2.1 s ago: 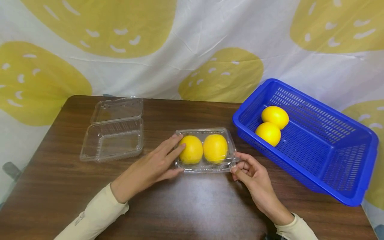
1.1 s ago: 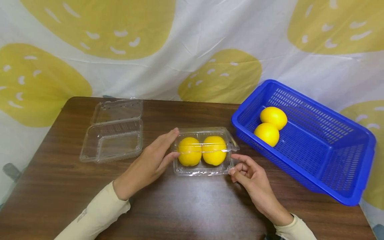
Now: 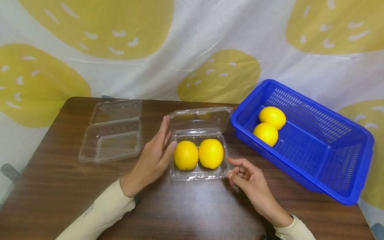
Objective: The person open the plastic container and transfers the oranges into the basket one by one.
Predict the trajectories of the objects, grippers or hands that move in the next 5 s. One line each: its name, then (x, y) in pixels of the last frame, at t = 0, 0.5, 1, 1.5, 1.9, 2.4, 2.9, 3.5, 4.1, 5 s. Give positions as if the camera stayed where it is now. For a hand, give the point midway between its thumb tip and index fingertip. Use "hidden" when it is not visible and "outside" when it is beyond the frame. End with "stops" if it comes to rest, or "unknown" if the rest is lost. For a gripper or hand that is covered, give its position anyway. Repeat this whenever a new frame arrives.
left hand: (175, 129) (176, 130) (176, 133) (175, 137) (175, 141) (175, 150) (175, 157) stops

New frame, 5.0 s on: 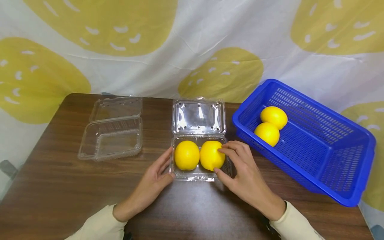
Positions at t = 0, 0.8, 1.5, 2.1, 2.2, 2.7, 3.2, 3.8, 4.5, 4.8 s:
yellow orange: (187, 155) (187, 155) (187, 155) (187, 155) (187, 155) (187, 155) (190, 150) (207, 149) (229, 142) (239, 137)
right hand: (218, 159) (200, 155) (193, 154) (190, 154) (190, 154) (189, 155) (193, 150) (209, 150) (232, 144) (240, 138)

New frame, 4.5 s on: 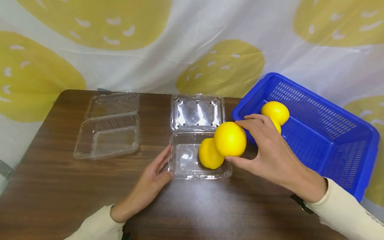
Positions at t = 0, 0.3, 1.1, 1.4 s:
yellow orange: (230, 139) (240, 134) (257, 124) (263, 122)
right hand: (232, 141) (241, 136) (257, 126) (263, 123)

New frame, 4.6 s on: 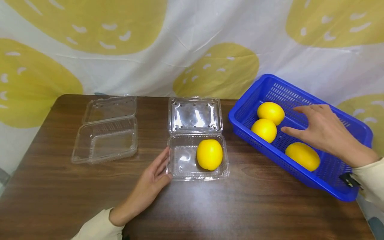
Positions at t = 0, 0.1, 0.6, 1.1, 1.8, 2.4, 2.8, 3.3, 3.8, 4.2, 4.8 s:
right hand: (285, 120) (283, 120) (279, 122) (274, 123) (267, 125) (254, 131) (245, 134) (234, 139) (226, 145) (222, 148) (216, 152)

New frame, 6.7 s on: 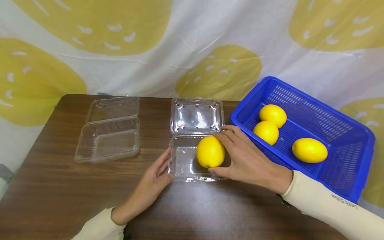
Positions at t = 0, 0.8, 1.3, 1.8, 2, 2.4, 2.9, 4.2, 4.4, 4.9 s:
yellow orange: (211, 152) (224, 146) (240, 134) (259, 123) (263, 120) (271, 118) (274, 120) (277, 126) (282, 126) (289, 128)
right hand: (212, 151) (225, 147) (241, 136) (259, 126) (263, 123) (270, 121) (273, 122) (276, 127) (279, 127) (285, 127)

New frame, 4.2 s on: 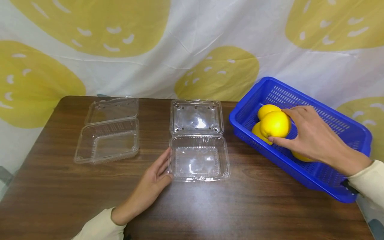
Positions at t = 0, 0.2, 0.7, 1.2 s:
yellow orange: (275, 125) (280, 125) (287, 127) (292, 128)
right hand: (274, 126) (278, 126) (283, 127) (288, 127)

